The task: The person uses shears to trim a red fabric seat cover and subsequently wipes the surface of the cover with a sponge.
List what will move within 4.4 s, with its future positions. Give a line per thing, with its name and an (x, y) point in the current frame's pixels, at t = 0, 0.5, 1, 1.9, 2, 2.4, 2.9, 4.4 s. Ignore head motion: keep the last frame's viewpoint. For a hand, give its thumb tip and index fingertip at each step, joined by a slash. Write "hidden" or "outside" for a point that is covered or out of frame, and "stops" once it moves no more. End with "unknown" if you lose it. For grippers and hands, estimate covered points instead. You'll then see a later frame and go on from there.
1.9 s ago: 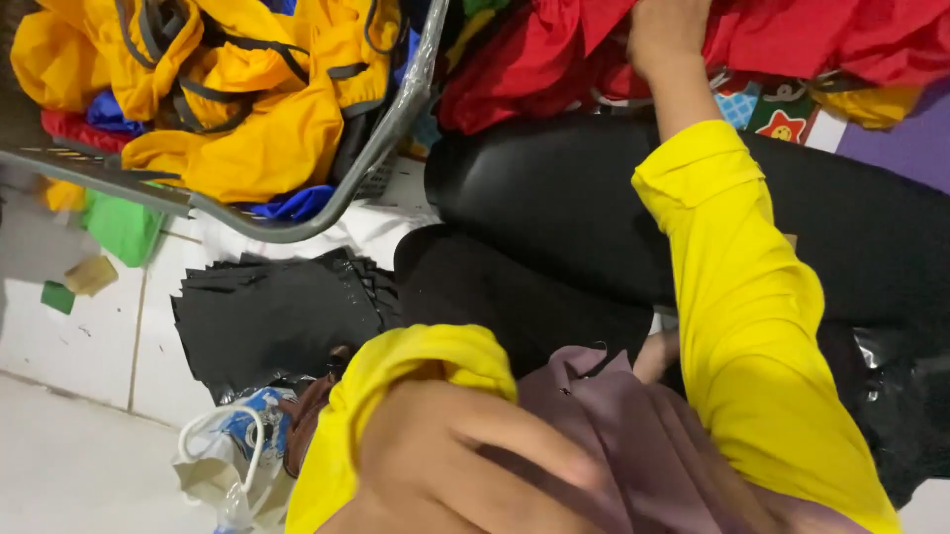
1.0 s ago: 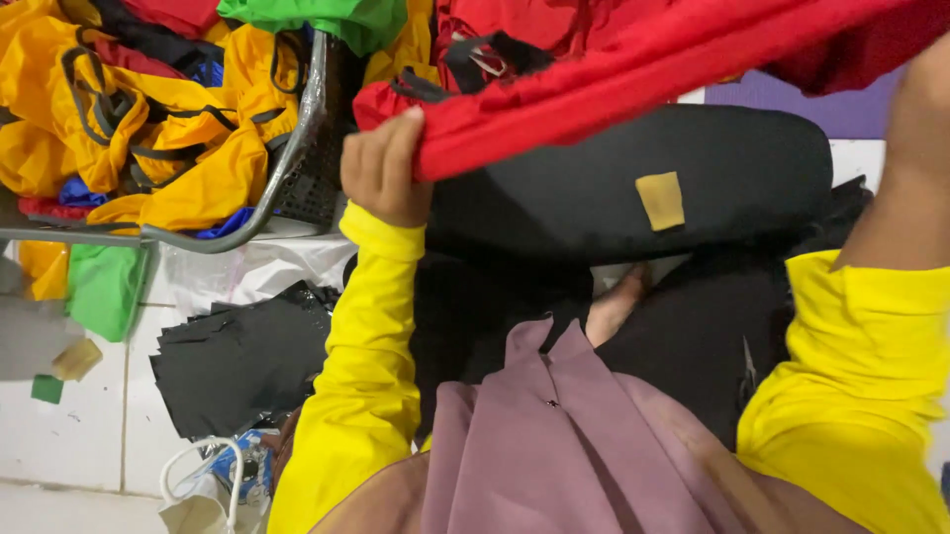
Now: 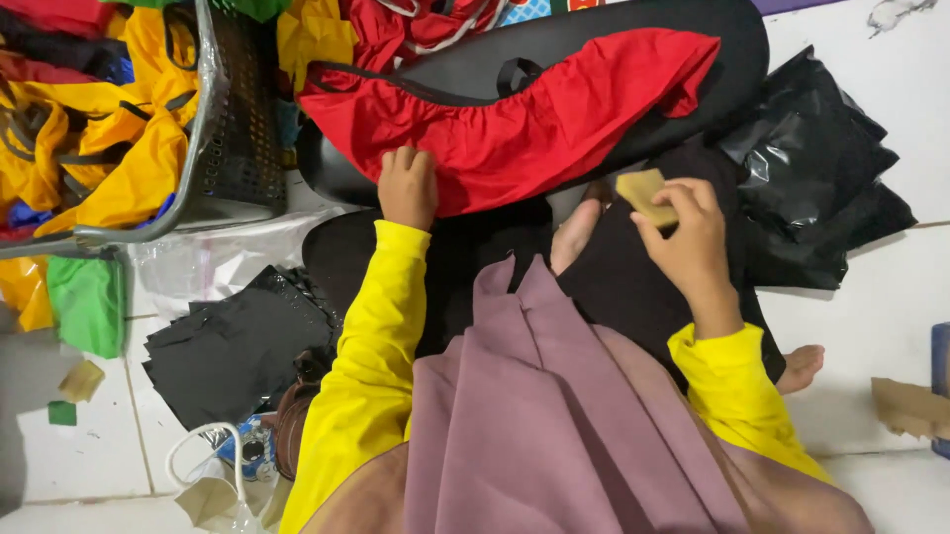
red fabric seat cover with black trim: (512, 133) (509, 111) (488, 181) (538, 394) (526, 388) (530, 365) (521, 378) (627, 335)
black-handled shears: (708, 270) (708, 270) (708, 270) (660, 270) (605, 281) (757, 233) (688, 344) hidden
yellow-tan sponge: (646, 196) (648, 279) (641, 309) stops
left hand: (433, 161)/(432, 160) (519, 75)/(492, 45) (479, 168)/(464, 114) (534, 322)/(544, 329) (530, 344)/(537, 344) (475, 356)/(467, 327) (490, 396)/(508, 390) (366, 340)/(367, 346)
right hand: (635, 218)/(657, 204) (651, 310)/(670, 298) (728, 304)/(734, 270) (597, 319)/(630, 277) (567, 327)/(584, 286) (665, 291)/(706, 250) (618, 442)/(621, 373) outside/(945, 308)

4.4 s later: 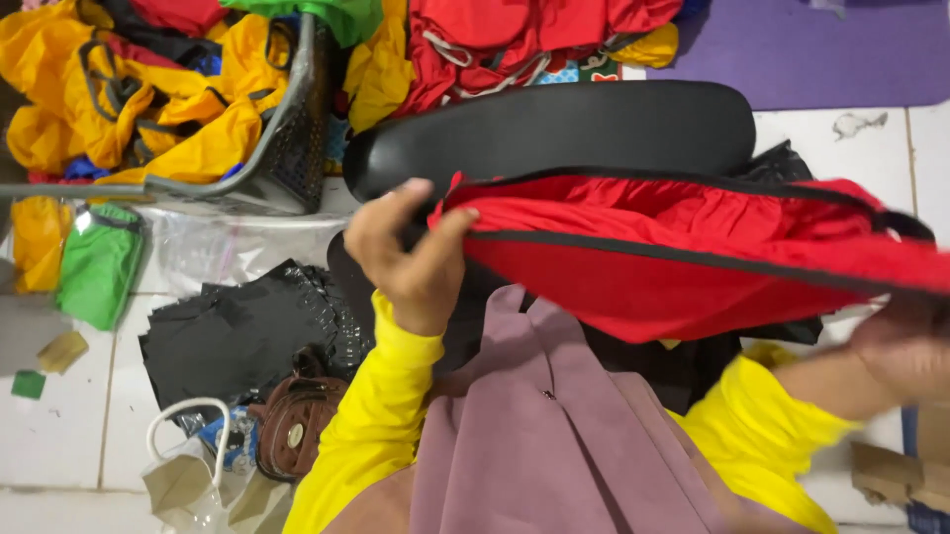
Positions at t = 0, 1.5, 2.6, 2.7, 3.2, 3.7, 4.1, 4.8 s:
red fabric seat cover with black trim: (675, 255) (561, 272) (581, 274) (578, 254) (532, 256) (549, 270) (474, 263) (611, 292)
black-handled shears: hidden (776, 199) (656, 216) (737, 204) (593, 253) (727, 220) (642, 230) (778, 212)
left hand: (466, 220)/(473, 213) (438, 225)/(419, 202) (578, 269)/(566, 207) (559, 244)/(553, 218) (509, 216)/(506, 212) (470, 206)/(479, 207) (362, 215)/(371, 216) (566, 260)/(575, 258)
right hand: outside/(937, 274) (741, 232)/(747, 203) (578, 238)/(607, 216) (626, 217)/(668, 185) (560, 250)/(574, 229) (660, 268)/(675, 240) (615, 234)/(623, 221) (735, 247)/(745, 217)

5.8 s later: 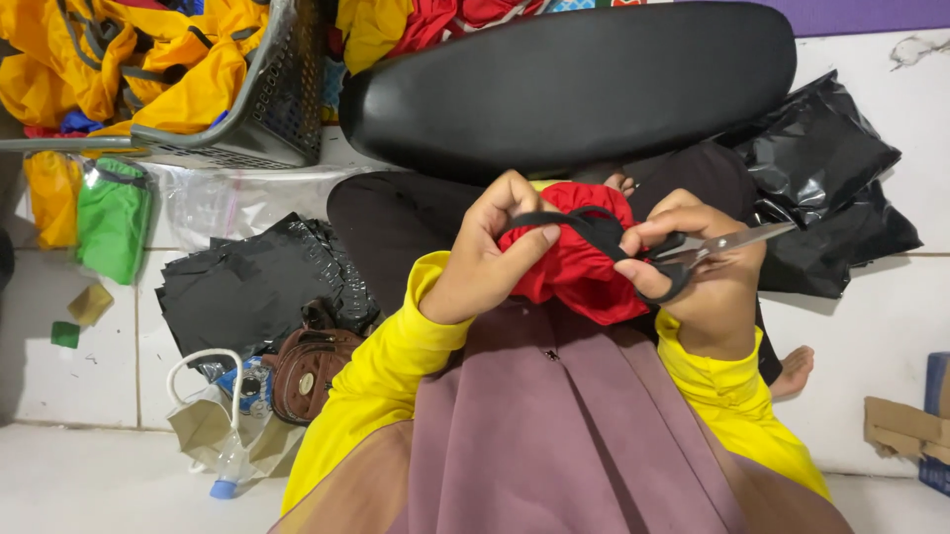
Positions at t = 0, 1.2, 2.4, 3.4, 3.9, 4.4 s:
red fabric seat cover with black trim: (582, 260) (563, 254) (569, 272) (575, 259) (542, 229) (520, 204)
black-handled shears: (705, 249) (636, 278) (635, 276) (656, 266) (637, 253) (790, 189)
left hand: (556, 232)/(541, 224) (562, 255)/(572, 247) (569, 260)/(586, 255) (565, 253)/(578, 244) (525, 215)/(540, 214) (443, 132)/(459, 126)
right hand: (610, 266)/(639, 236) (631, 288)/(647, 241) (637, 277)/(647, 237) (622, 269)/(656, 228) (578, 251)/(604, 207) (681, 202)/(730, 158)

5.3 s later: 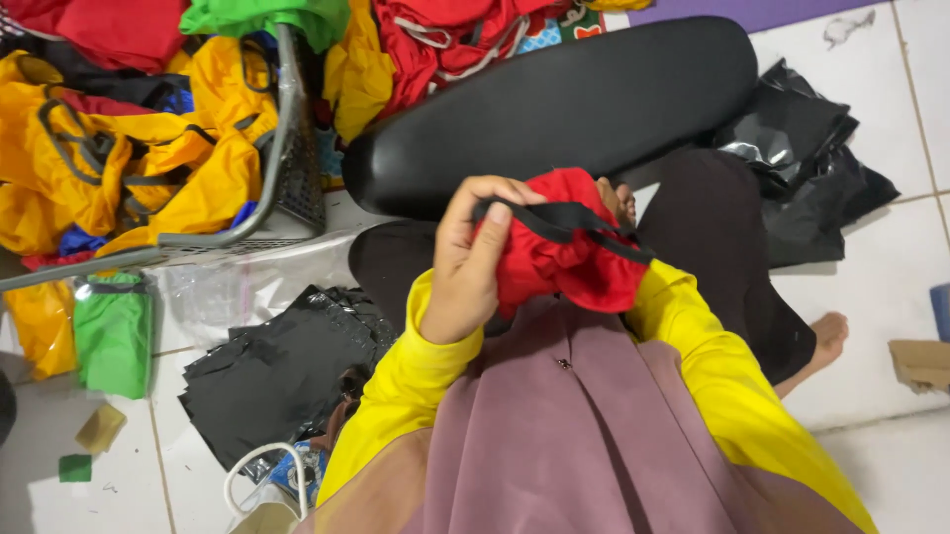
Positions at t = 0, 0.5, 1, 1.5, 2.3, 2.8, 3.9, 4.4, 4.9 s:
red fabric seat cover with black trim: (567, 245) (627, 282) (720, 240) (739, 191) outside outside (551, 2) stops
black-handled shears: (843, 191) (844, 191) (805, 207) (778, 219) (695, 84) outside outside stops
yellow-tan sponge: hidden (743, 193) outside (795, 183) (541, 64) stops
left hand: (504, 202)/(524, 203) (528, 204)/(545, 194) (645, 161)/(672, 143) (662, 112)/(681, 83) outside outside outside outside outside
right hand: (591, 226)/(597, 211) (777, 210)/(802, 176) outside (738, 236)/(748, 192) (583, 71)/(578, 59) (584, 23)/outside outside outside outside

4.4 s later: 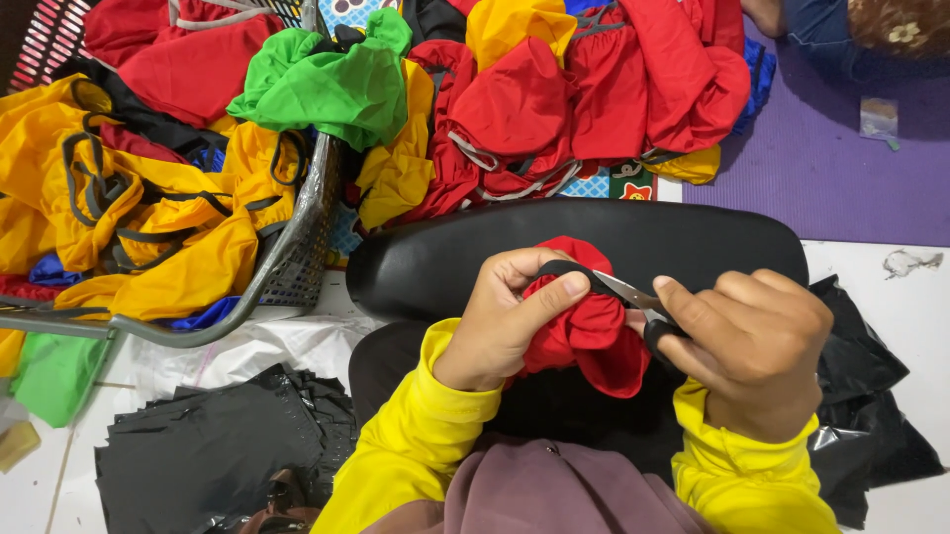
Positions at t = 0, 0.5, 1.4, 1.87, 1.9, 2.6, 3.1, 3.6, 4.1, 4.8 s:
red fabric seat cover with black trim: (586, 319) (586, 320) (586, 295) (582, 301) (581, 301) (580, 303) (560, 278) (588, 291) (537, 260) (583, 298)
left hand: (577, 284)/(590, 286) (579, 292)/(587, 290) (571, 283)/(577, 272) (567, 281)/(575, 271) (567, 281)/(575, 271) (573, 284)/(578, 271) (580, 284)/(582, 267) (579, 283)/(582, 267) (579, 287)/(581, 262) (585, 289)/(586, 270)
right hand: (654, 313)/(662, 287) (641, 309)/(667, 281) (621, 323)/(676, 288) (628, 318)/(673, 288) (629, 317)/(673, 287) (626, 320)/(674, 288) (633, 309)/(671, 293) (623, 323)/(677, 288) stops

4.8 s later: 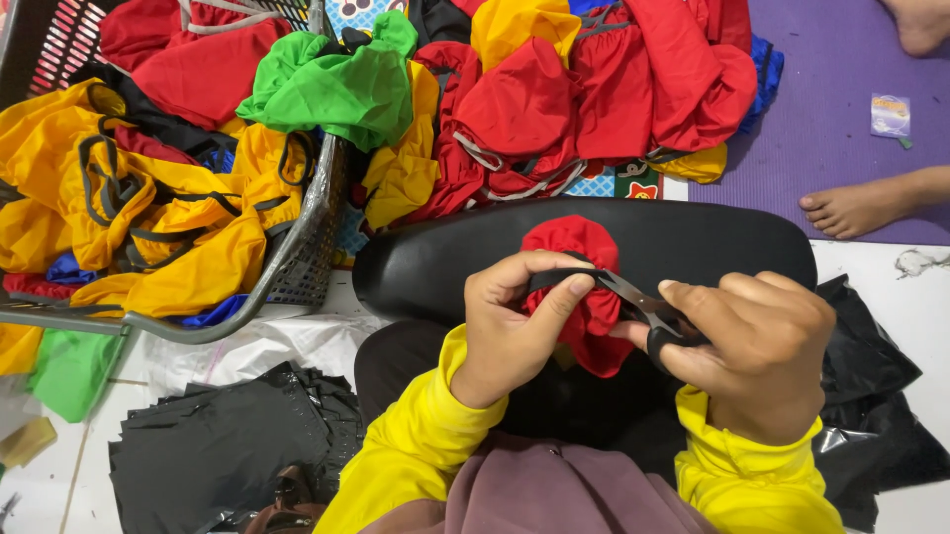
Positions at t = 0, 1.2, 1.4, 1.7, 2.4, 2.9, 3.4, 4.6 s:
red fabric seat cover with black trim: (582, 297) (548, 291) (536, 274) (557, 259) (568, 306) (475, 303) (514, 346) (699, 526)
black-handled shears: (649, 306) (614, 277) (636, 251) (719, 218) (711, 238) (579, 301) (715, 365) (884, 521)
left hand: (583, 288)/(584, 268) (526, 242)/(537, 234) (497, 231)/(506, 226) (486, 240)/(496, 209) (553, 273)/(571, 248) (423, 238)/(444, 243) (442, 272)/(459, 255) (685, 500)/(685, 495)
right hand: (626, 317)/(671, 293) (579, 287)/(579, 236) (596, 257)/(598, 219) (659, 254)/(667, 216) (639, 283)/(656, 237) (529, 344)/(527, 278) (620, 389)/(639, 349) (751, 513)/(786, 483)

